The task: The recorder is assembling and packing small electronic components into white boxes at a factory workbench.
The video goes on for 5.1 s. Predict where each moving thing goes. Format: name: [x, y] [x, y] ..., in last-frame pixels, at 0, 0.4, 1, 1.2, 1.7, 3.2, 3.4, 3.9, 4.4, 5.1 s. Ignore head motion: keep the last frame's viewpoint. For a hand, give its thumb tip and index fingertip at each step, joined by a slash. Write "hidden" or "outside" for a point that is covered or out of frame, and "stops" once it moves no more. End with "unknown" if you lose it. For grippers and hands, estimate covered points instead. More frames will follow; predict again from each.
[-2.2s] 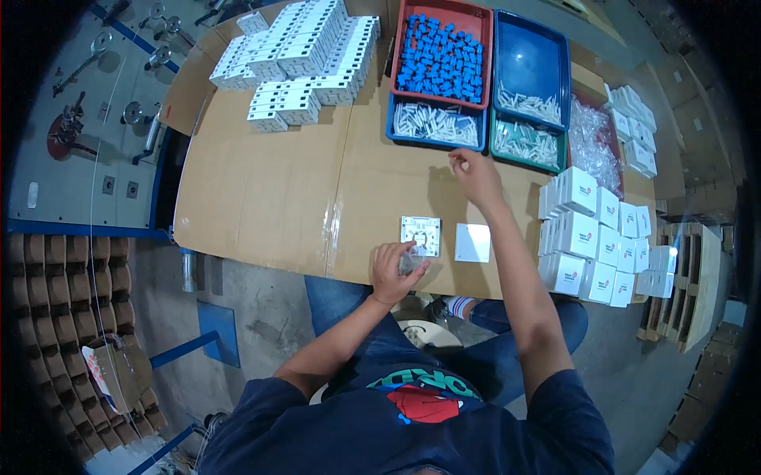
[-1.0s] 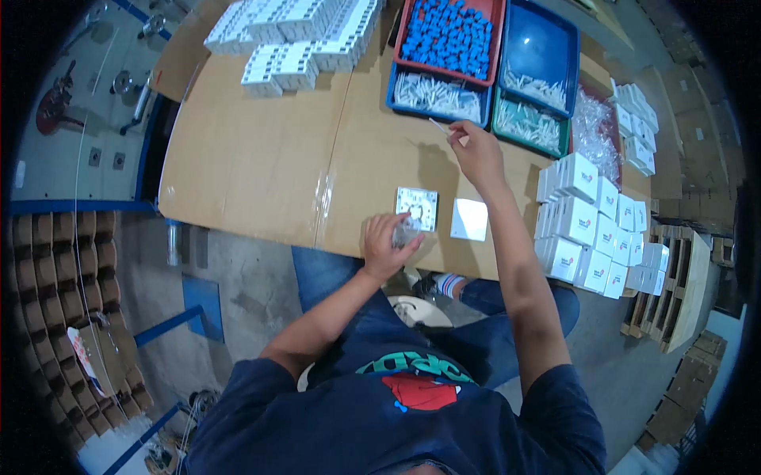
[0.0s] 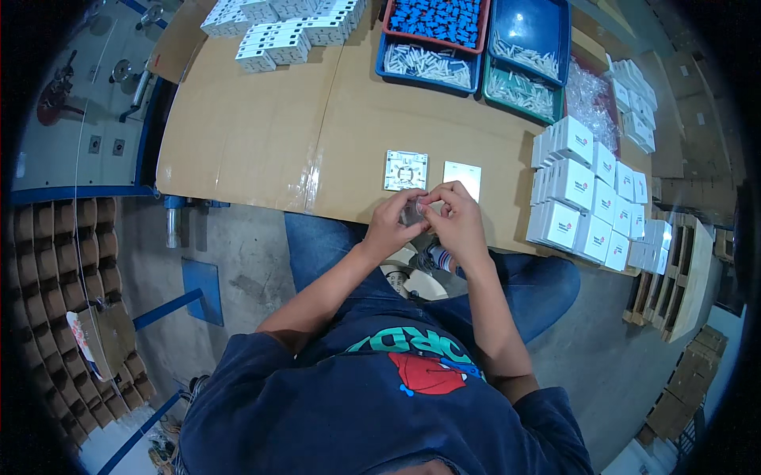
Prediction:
small clear plastic bag: [414, 211] [432, 198] [461, 184] [457, 192] [444, 201] [408, 228] [407, 229] [405, 247] [406, 215] [407, 170]
left hand: [427, 223]/[422, 194] [446, 209]/[444, 179] [445, 176]/[449, 167] [440, 180]/[443, 168] [429, 189]/[435, 177] [404, 214]/[403, 202] [403, 216]/[402, 206] [396, 247]/[401, 237] [396, 203]/[403, 202] [395, 175]/[397, 167]
right hand: [424, 208]/[427, 202] [456, 200]/[453, 197] [485, 171]/[480, 162] [481, 182]/[477, 174] [465, 190]/[465, 186] [416, 216]/[416, 208] [413, 220]/[414, 212] [418, 241]/[413, 237] [424, 211]/[423, 207] [420, 174]/[420, 167]

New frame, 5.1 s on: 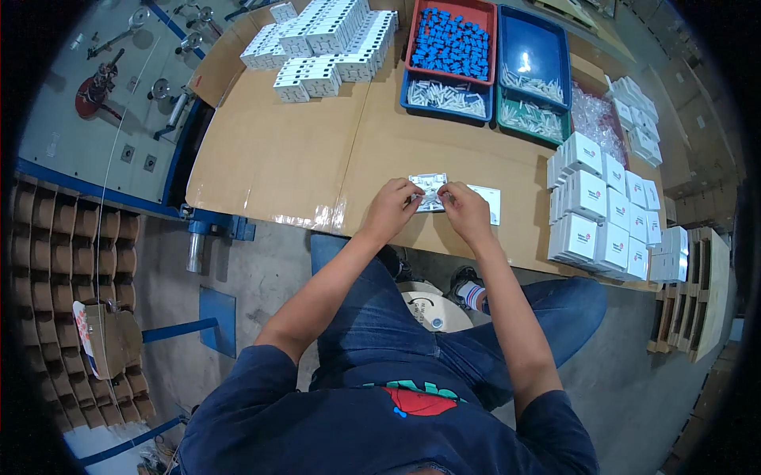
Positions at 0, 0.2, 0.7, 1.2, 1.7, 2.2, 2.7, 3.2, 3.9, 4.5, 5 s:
small clear plastic bag: [430, 196] [431, 196] [430, 196] [431, 196] [432, 199] [432, 198] [433, 197] [433, 197] [433, 197] [441, 210] [451, 218]
white square box base: [428, 192] [428, 192] [427, 192] [429, 192] [429, 195] [430, 195] [433, 196] [433, 196] [430, 194] [442, 209] [452, 216]
white square lid with logo: [486, 203] [486, 203] [486, 203] [486, 203] [486, 203] [486, 203] [481, 205] [476, 199] [476, 190] [511, 185] [484, 204]
left hand: [419, 201]/[421, 193] [419, 201]/[420, 195] [419, 206]/[419, 197] [423, 211]/[424, 198] [428, 215]/[425, 199] [426, 217]/[424, 200] [426, 217]/[421, 201] [427, 217]/[422, 201] [432, 217]/[407, 174] [405, 187]/[439, 175] [427, 197]/[460, 189]
right hand: [443, 200]/[442, 193] [442, 198]/[442, 193] [442, 197]/[441, 191] [439, 205]/[440, 200] [440, 209]/[443, 203] [443, 210]/[444, 204] [485, 204]/[503, 198] [479, 202]/[488, 194] [497, 184]/[480, 181] [548, 176]/[509, 154] [470, 235]/[486, 170]

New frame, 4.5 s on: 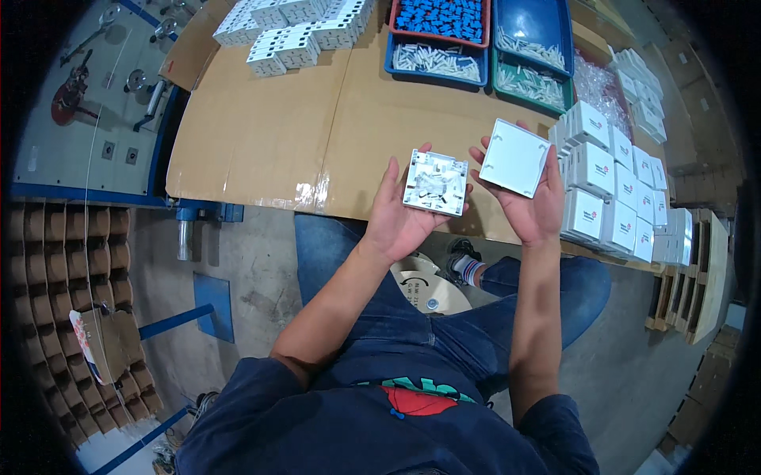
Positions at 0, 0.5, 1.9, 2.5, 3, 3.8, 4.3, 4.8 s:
white square box base: [435, 183] [447, 191] [432, 188] [431, 184] [435, 188] [435, 187] [453, 204] [436, 194]
white square lid with logo: [515, 158] [481, 183] [456, 193] [455, 192] [435, 186] [434, 192] [458, 203] [459, 200]
left hand: [393, 159]/[430, 145] [417, 169]/[455, 160] [421, 171]/[465, 173] [446, 196]/[457, 190] [429, 195]/[438, 174] [449, 205]/[455, 176] [435, 176]/[466, 182] [425, 169]/[466, 178]
right hand: [554, 147]/[511, 122] [468, 213]/[485, 140] [440, 228]/[450, 157] [441, 229]/[449, 157] [454, 231]/[458, 212] [451, 230]/[456, 208] [455, 236]/[473, 170] [455, 235]/[474, 167]

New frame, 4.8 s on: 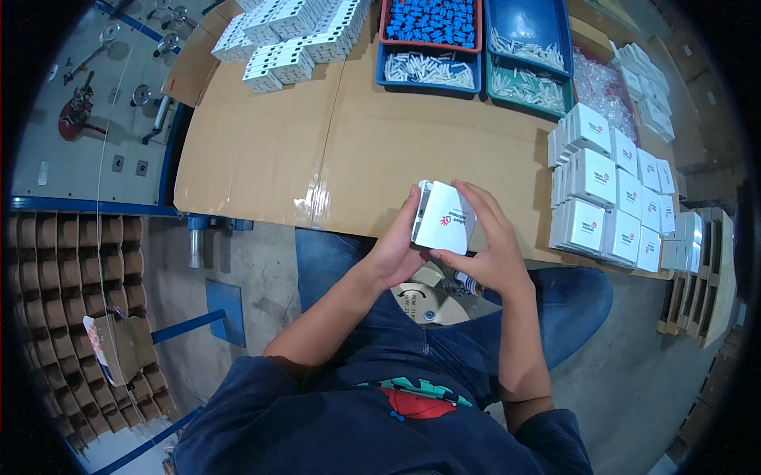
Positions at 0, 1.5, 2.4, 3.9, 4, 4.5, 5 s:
white square box base: [423, 211] [418, 215] [433, 204] [426, 222] [415, 217] [417, 187] [417, 190]
white square lid with logo: [445, 217] [437, 220] [432, 210] [431, 227] [434, 222] [467, 192] [466, 188]
left hand: [412, 186]/[456, 192] [415, 196]/[447, 198] [434, 230]/[435, 200] [411, 196]/[441, 199] [405, 193]/[440, 200] [398, 163]/[400, 164] [372, 171]/[365, 160]
right hand: [442, 252]/[459, 183] [437, 257]/[449, 187] [443, 244]/[454, 213] [432, 255]/[439, 191] [434, 253]/[443, 190] [465, 211]/[484, 173] [470, 195]/[480, 171]

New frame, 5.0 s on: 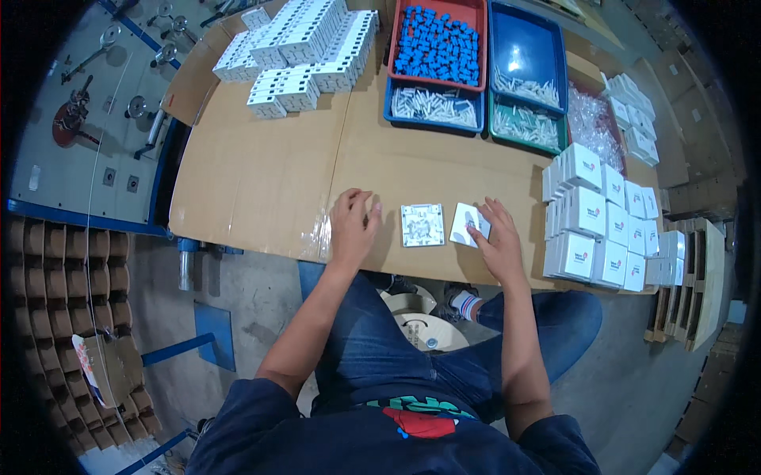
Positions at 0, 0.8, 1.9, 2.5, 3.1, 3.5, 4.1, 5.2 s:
small blue connector: hidden [463, 27] [488, 107] [462, 169] [411, 212] stops
left hand: [378, 207]/[370, 195] [375, 204]/[357, 188] [373, 202]/[357, 185] [372, 199]/[357, 183] [374, 199]/[357, 183] [375, 199]/[358, 182] [376, 199]/[358, 182] [424, 260]/[399, 200]
right hand: [470, 230]/[480, 207] [464, 33]/[467, 25] [507, 111]/[477, 93] [471, 181]/[458, 161] [416, 222]/[415, 204] [417, 223]/[416, 205] [416, 223]/[414, 205] [469, 245]/[478, 205]

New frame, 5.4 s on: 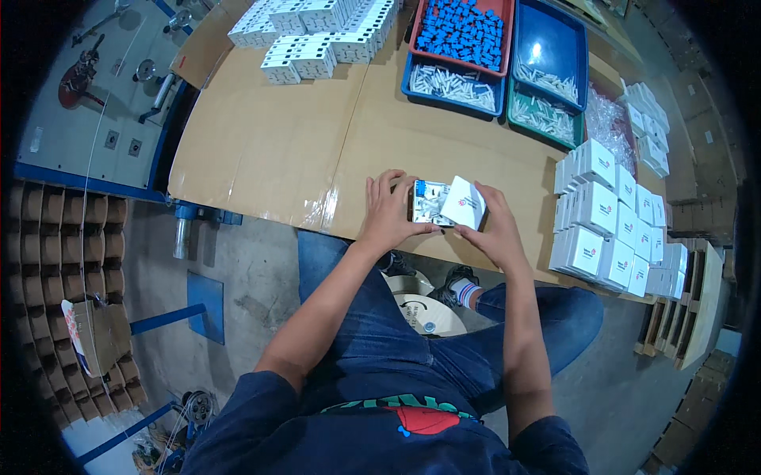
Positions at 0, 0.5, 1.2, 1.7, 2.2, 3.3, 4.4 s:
small clear plastic bag: [433, 207] [436, 213] [439, 223] [432, 226] stops
white square box base: [433, 203] [434, 213] [440, 220] [432, 224] stops
white square lid with logo: [464, 203] [458, 202] [500, 189] [505, 196] [498, 203] [493, 203] [503, 201]
small blue connector: [421, 188] [430, 195] [429, 198] stops
left hand: [434, 229]/[411, 175] [414, 191]/[439, 191] [418, 196]/[453, 193] [411, 200]/[445, 198] [413, 201]/[445, 204] [415, 201]/[448, 208] [415, 199]/[444, 202]
right hand: [460, 228]/[476, 184] [452, 229]/[471, 180] [532, 192]/[493, 174] [539, 191]/[496, 172] [529, 192]/[479, 180] [488, 223]/[488, 178] [538, 196]/[487, 182]

